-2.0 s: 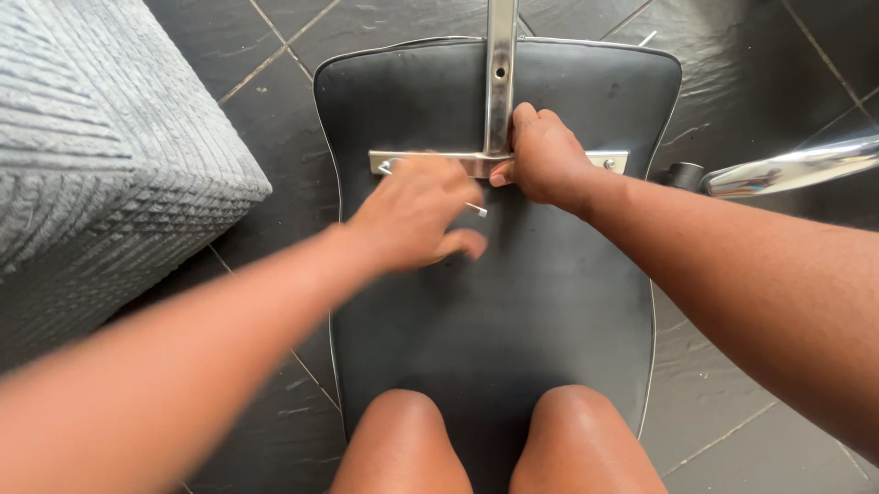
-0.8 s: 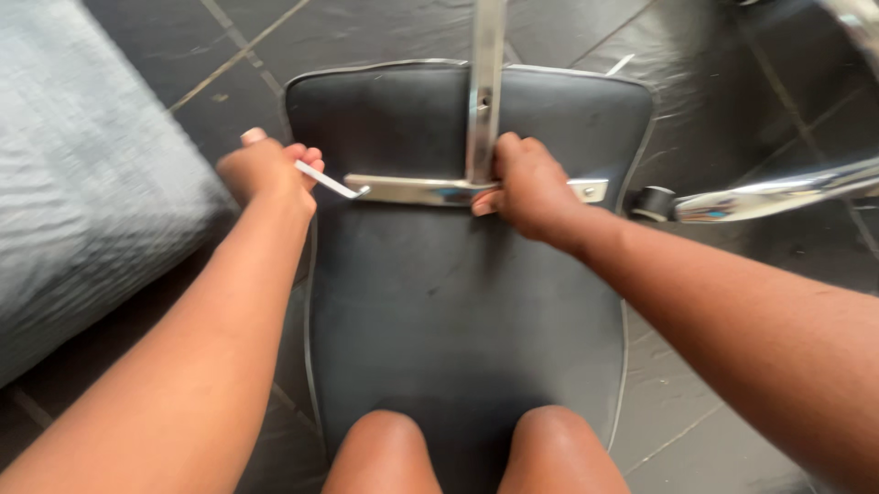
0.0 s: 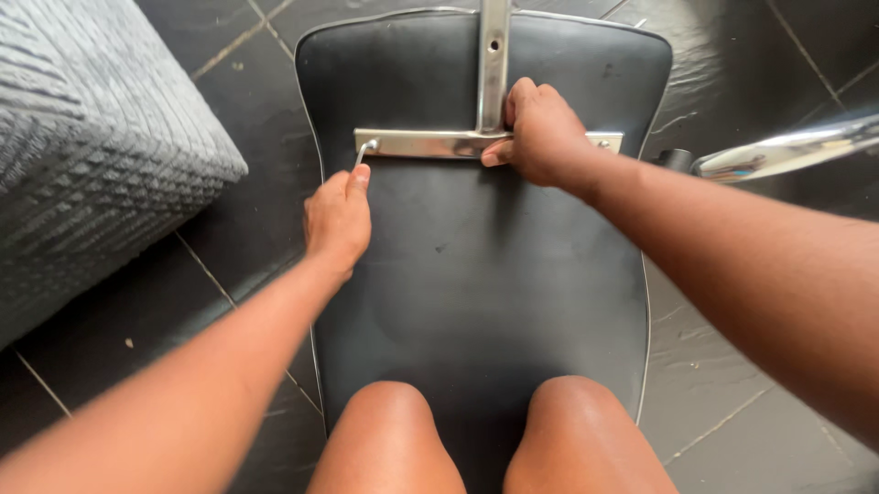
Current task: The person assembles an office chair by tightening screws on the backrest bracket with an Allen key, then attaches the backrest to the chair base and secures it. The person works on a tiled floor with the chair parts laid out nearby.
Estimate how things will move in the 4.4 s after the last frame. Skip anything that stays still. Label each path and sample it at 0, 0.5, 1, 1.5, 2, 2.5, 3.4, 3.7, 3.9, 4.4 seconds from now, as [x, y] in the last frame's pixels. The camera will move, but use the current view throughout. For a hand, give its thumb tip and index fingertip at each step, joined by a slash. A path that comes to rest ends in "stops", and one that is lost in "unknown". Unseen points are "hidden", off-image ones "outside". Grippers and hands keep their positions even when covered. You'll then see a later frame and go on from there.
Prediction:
silver Allen key: [356, 173] [358, 158] [385, 170] [399, 170] [429, 155] [301, 120] [381, 164] [392, 159] [408, 117] [291, 176]
left hand: [362, 166]/[357, 196] [365, 156]/[384, 175] [389, 183]/[403, 173] [402, 191]/[393, 167] [410, 146]/[396, 145] [277, 80]/[256, 82] [357, 130]/[384, 147] [407, 179]/[375, 157] [397, 130]/[373, 138] [296, 156]/[253, 157]
right hand: [485, 155]/[515, 111] [375, 221]/[377, 184] [393, 239]/[383, 169] [444, 204]/[416, 180] [452, 139]/[452, 152] [422, 150]/[423, 153] [424, 192]/[434, 184] [463, 154]/[460, 148] [456, 125]/[448, 117] [430, 149]/[426, 149]

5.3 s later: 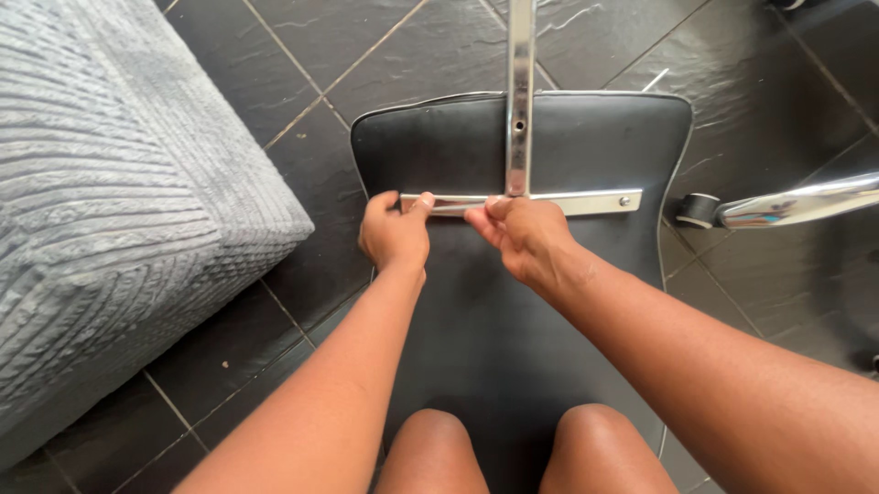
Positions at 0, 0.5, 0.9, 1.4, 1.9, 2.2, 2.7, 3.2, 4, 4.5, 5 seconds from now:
silver Allen key: [456, 204] [442, 134] [433, 160] [394, 245] [407, 225] [445, 240] [468, 210] [520, 221] [628, 217] [623, 220] [613, 223]
left hand: [423, 199]/[406, 209] [427, 187]/[430, 197] [447, 175]/[423, 190] [376, 231]/[391, 237] [427, 215]/[411, 223] [407, 214]/[435, 221] [438, 214]/[446, 214] [498, 236]/[486, 238] [560, 207]/[553, 192] [564, 217]/[553, 197] [563, 215]/[555, 198]
right hand: [489, 199]/[488, 198] [435, 176]/[430, 170] [463, 221]/[458, 205] [474, 239]/[470, 230] [478, 238]/[474, 230] [462, 244]/[470, 243] [495, 197]/[487, 192] [520, 208]/[512, 209] [634, 218]/[628, 215] [636, 222]/[623, 220] [608, 205]/[593, 205]

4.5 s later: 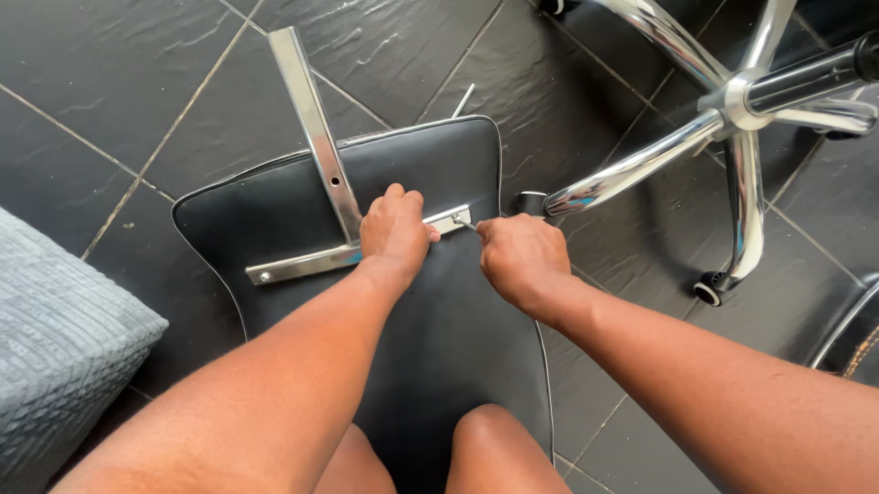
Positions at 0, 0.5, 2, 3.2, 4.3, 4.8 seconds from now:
right hand: [489, 232]/[481, 229] [479, 208]/[465, 209] [492, 266]/[489, 245] [499, 258]/[499, 231] [503, 263]/[500, 248] [478, 248]/[485, 242]

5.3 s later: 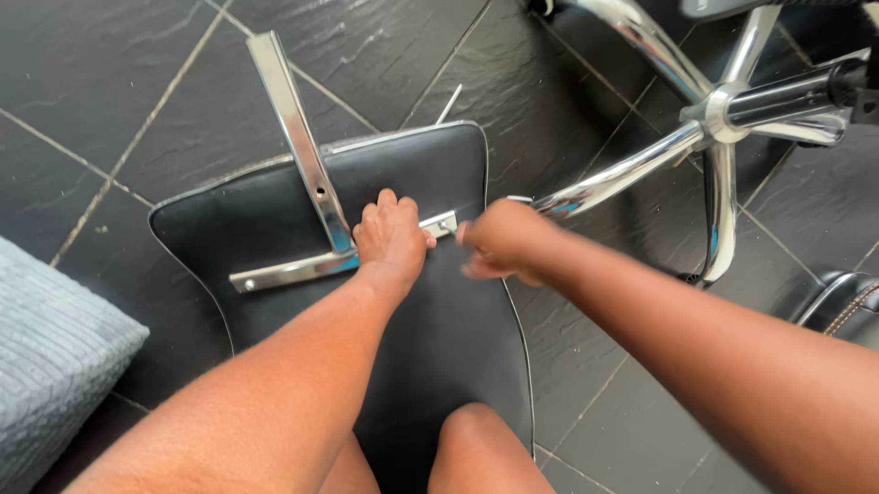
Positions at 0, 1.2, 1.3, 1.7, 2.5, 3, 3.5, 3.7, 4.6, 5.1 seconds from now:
right hand: [465, 249]/[477, 245] [468, 251]/[481, 237] [473, 251]/[478, 235] [480, 266]/[470, 220] [478, 260]/[484, 232] [469, 259]/[473, 229] [477, 254]/[480, 217] [470, 256]/[475, 222] [470, 238]/[473, 219] [465, 242]/[467, 236]

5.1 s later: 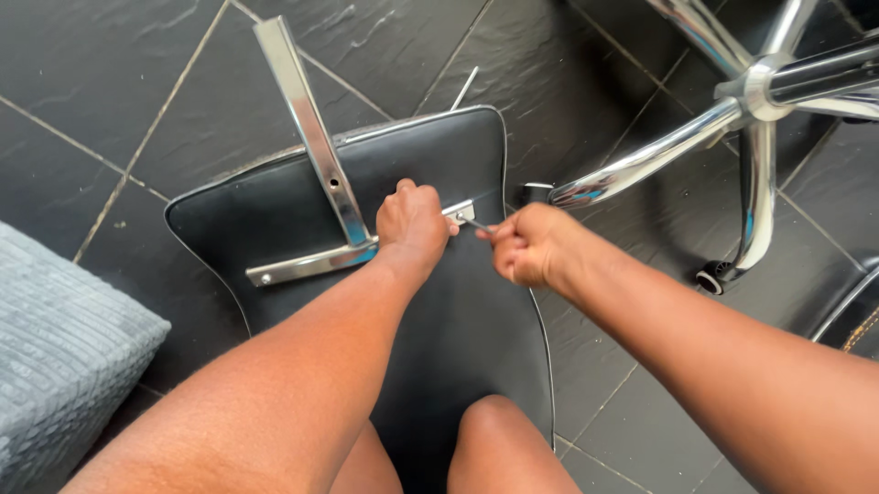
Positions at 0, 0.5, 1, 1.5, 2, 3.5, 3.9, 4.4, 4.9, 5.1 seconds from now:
silver Allen key: [483, 228] [481, 225] [471, 223] [470, 233] [466, 227] [478, 233] [479, 229] [505, 238] [492, 253] [484, 238]
left hand: [457, 227]/[431, 211] [453, 223]/[432, 208] [460, 223]/[434, 208] [457, 232]/[431, 216] [460, 228]/[430, 214] [464, 228]/[431, 213] [462, 224]/[433, 212] [373, 152]/[341, 154] [371, 151]/[378, 126] [383, 168]/[385, 152]
right hand: [497, 242]/[499, 236] [483, 241]/[488, 248] [492, 251]/[493, 248] [485, 266]/[489, 263] [478, 271]/[484, 252] [493, 232]/[486, 231] [484, 239]/[489, 232] [511, 235]/[502, 246] [505, 249]/[489, 261] [497, 240]/[480, 252]

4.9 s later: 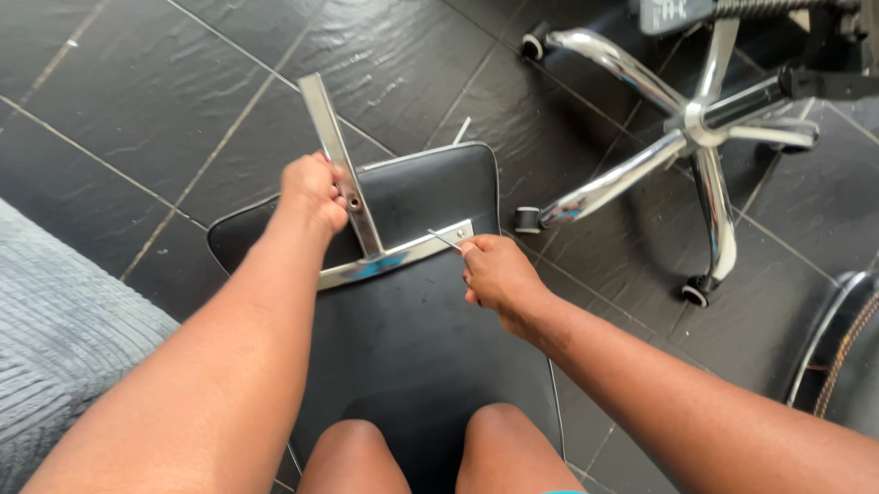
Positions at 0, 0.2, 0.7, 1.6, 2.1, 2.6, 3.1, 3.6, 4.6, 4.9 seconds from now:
silver Allen key: [453, 246] [445, 234] [431, 199] [455, 192] [452, 155] [478, 193] hidden hidden outside hidden
left hand: [339, 168]/[343, 146] [351, 182]/[351, 167] [278, 244]/[280, 226] [304, 274]/[295, 243] [409, 160]/[432, 173] [448, 206]/[476, 215] unknown
right hand: [464, 241]/[451, 254] [456, 235]/[443, 247] [444, 211]/[431, 205] [473, 204]/[458, 202] [465, 186]/[441, 189] [484, 235]/[451, 238] unknown

